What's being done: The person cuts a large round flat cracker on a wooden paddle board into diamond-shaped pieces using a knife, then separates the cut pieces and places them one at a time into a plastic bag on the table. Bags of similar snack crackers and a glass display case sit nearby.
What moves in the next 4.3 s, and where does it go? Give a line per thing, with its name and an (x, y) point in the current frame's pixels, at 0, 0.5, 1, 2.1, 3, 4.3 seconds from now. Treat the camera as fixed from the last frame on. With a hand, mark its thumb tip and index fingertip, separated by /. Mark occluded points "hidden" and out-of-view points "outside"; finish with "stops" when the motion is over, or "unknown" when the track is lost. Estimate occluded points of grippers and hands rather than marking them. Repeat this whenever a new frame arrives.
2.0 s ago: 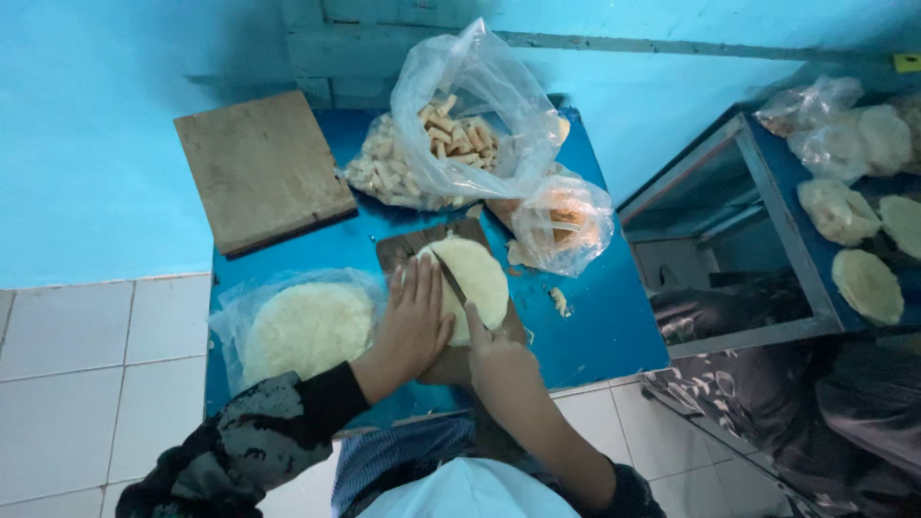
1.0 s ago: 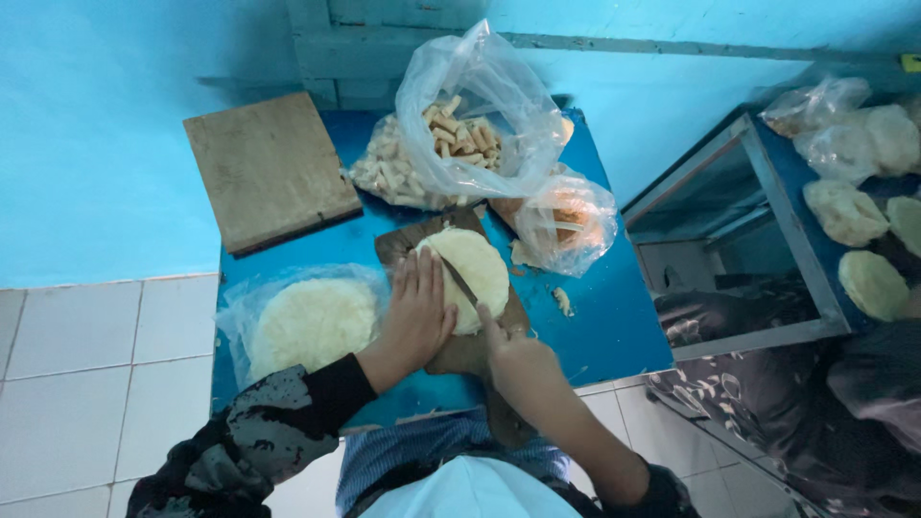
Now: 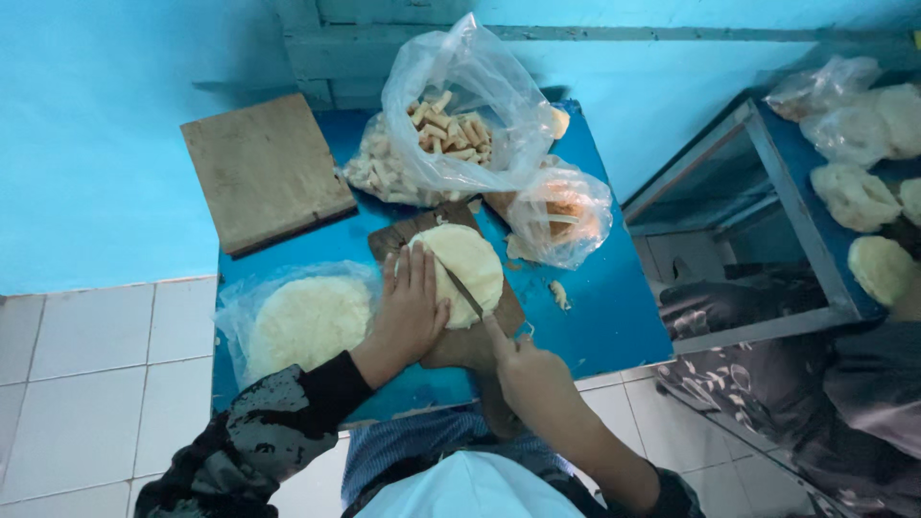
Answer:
kitchen knife: (472, 301) (479, 315) (481, 318) (509, 367) (618, 299) (614, 300)
left hand: (446, 302)/(424, 250) (443, 299)/(421, 249) (442, 300)/(421, 250) (444, 300)/(422, 249) (434, 289)/(408, 239) (451, 261)/(448, 239)
right hand: (508, 364)/(495, 313) (513, 386)/(497, 329) (514, 384)/(498, 332) (550, 446)/(535, 381) (601, 347)/(630, 301) (469, 278)/(423, 211)

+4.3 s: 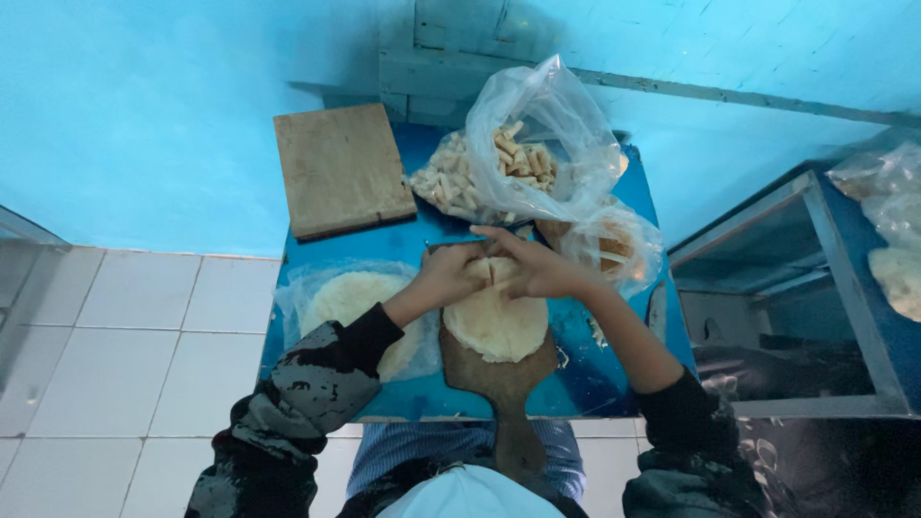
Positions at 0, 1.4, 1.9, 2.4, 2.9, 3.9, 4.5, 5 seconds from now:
kitchen knife: (658, 314) (658, 314) (658, 314) (658, 314) (658, 314) (655, 325) (603, 370) (505, 328)
stack of pale flat cracker sheets: (494, 308) (522, 334) (487, 315) (502, 310) (494, 316) (490, 319) stops
half-round stack of cracker sheets: hidden (644, 348) (601, 344) hidden hidden hidden hidden hidden
left hand: (487, 281)/(488, 260) (512, 301)/(500, 288) (477, 309)/(465, 277) (475, 305)/(473, 293) (467, 311)/(458, 289) (503, 382)/(512, 325) (494, 378)/(500, 333) (490, 372)/(487, 319)
right hand: (503, 301)/(471, 229) (673, 335)/(679, 263) (612, 346)/(621, 265) (538, 286)/(550, 240) (534, 285)/(540, 251) (626, 377)/(677, 346) (593, 427)/(629, 383) (511, 419)/(524, 358)

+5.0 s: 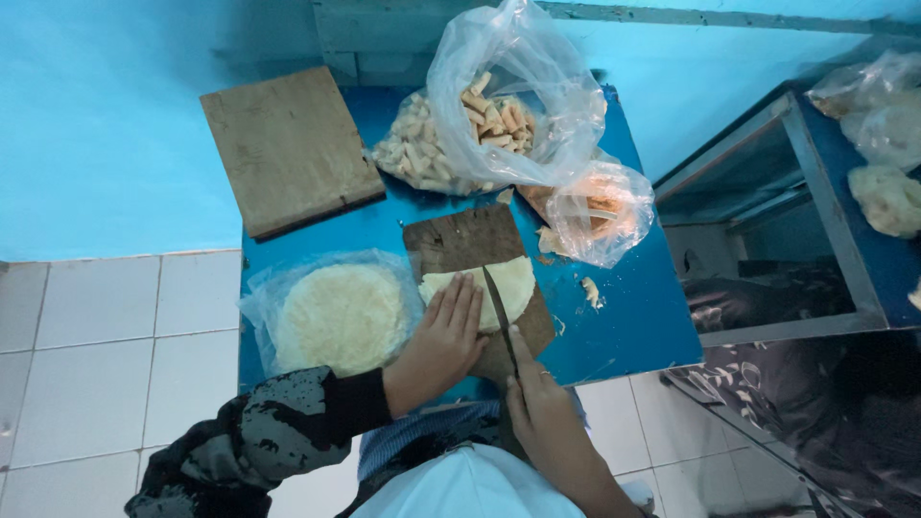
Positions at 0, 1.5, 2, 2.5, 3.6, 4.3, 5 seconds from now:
kitchen knife: (501, 317) (490, 288) (566, 294) (515, 266) (499, 252) (521, 313) (541, 290)
stack of pale flat cracker sheets: (479, 294) (478, 294) (480, 291) (475, 293) (480, 308) (494, 345) (491, 354)
left hand: (483, 341)/(474, 288) (484, 351)/(476, 298) (478, 330)/(473, 293) (463, 329)/(469, 308) (466, 312)/(466, 277) (492, 370)/(487, 333) (484, 340)/(480, 333)
right hand: (511, 386)/(517, 324) (511, 360)/(508, 310) (536, 349)/(559, 298) (509, 305)/(515, 273) (500, 303)/(508, 261) (528, 357)/(533, 317) (537, 342)/(547, 301)

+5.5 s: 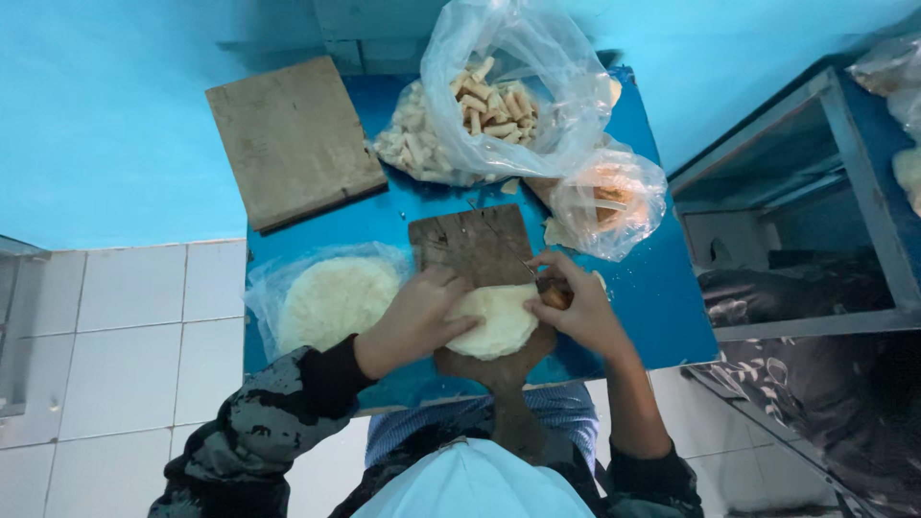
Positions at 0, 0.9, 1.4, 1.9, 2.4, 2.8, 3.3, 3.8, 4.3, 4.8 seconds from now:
kitchen knife: (527, 272) (551, 339) (576, 319) (548, 264) (555, 257) (579, 294) (592, 272) (572, 249) (603, 267) (543, 262)
stack of pale flat cracker sheets: (492, 318) (489, 335) (487, 346) (487, 331) (488, 328) (489, 326) stops
left hand: (477, 325)/(473, 293) (478, 370)/(491, 352) (451, 370)/(453, 348) (452, 326)/(450, 306) (446, 314)/(447, 305) (445, 329)/(446, 323) (448, 316)/(444, 314) (463, 318)/(464, 298) (489, 355)/(499, 339) (475, 312)/(477, 279)
right hand: (527, 307)/(534, 263) (543, 363)/(565, 331) (548, 370)/(571, 326) (530, 320)/(550, 277) (534, 311)/(556, 271) (545, 354)/(569, 313) (551, 334)/(581, 294) (542, 301)/(570, 268) (569, 322)/(591, 292) (520, 311)/(556, 280)

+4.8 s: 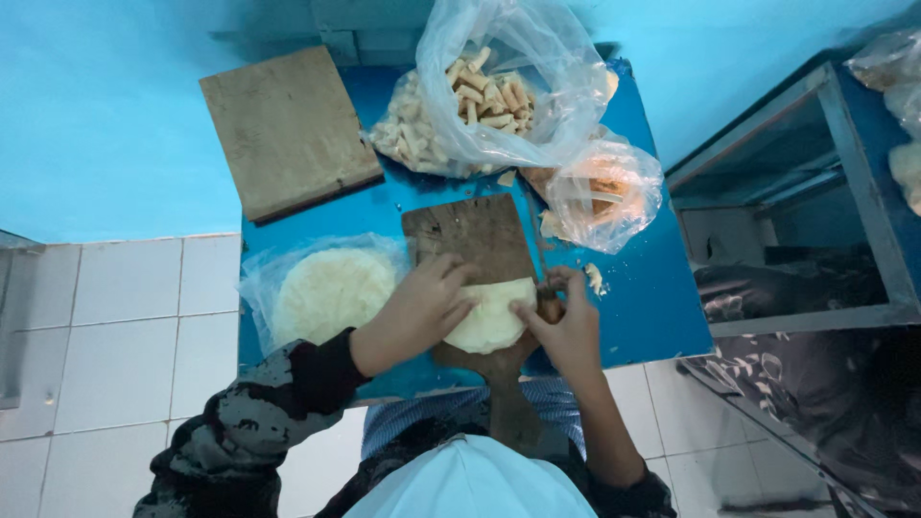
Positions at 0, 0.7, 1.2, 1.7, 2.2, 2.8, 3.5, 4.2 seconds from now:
kitchen knife: (540, 256) (538, 231) (597, 266) (557, 222) (555, 229) (556, 218) (574, 293) (519, 315)
stack of pale flat cracker sheets: (484, 314) (488, 293) stops
left hand: (472, 306)/(474, 273) (482, 294)/(472, 266) (492, 296)/(492, 263) (496, 285)/(505, 262) (496, 339)/(501, 313) (497, 345)/(503, 323) (501, 340)/(506, 319) (502, 346)/(495, 302)
right hand: (516, 305)/(552, 274) (525, 279)/(554, 246) (560, 321)/(576, 295) (530, 270)/(548, 248) (536, 278)/(555, 256) (542, 263)/(567, 236) (571, 344)/(594, 299) (545, 383)/(538, 321)

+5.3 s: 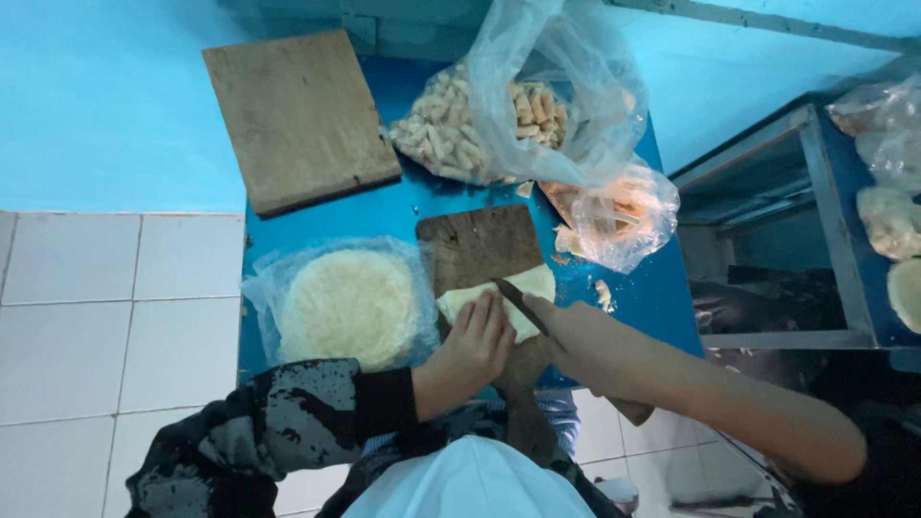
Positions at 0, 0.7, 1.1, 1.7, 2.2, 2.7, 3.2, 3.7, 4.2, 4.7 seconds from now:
kitchen knife: (524, 307) (519, 314) (504, 304) (503, 300) (496, 302) (500, 312) (497, 310) (487, 292) stops
wooden paddle board: (492, 305) (492, 305) (492, 305) (492, 305) (492, 305) (492, 305) (492, 305) (481, 280) (478, 276) (476, 271)
stack of pale flat cracker sheets: (498, 302) (493, 307) (491, 298) (486, 291) (482, 289) (482, 286) (476, 281) (469, 264) (466, 260) (465, 255)
left hand: (491, 354)/(496, 312) (489, 351)/(493, 313) (484, 346)/(489, 307) (480, 339)/(484, 300) (475, 336)/(480, 302) (473, 332)/(477, 296) (471, 327)/(477, 312) (467, 309)/(468, 291) (468, 305)/(470, 287) (465, 304)/(468, 282)
right hand: (551, 337)/(525, 295) (553, 365)/(532, 308) (533, 360)/(519, 305) (526, 359)/(515, 305) (520, 372)/(512, 310) (522, 385)/(521, 322) (525, 392)/(518, 325) (511, 363)/(506, 303) stops

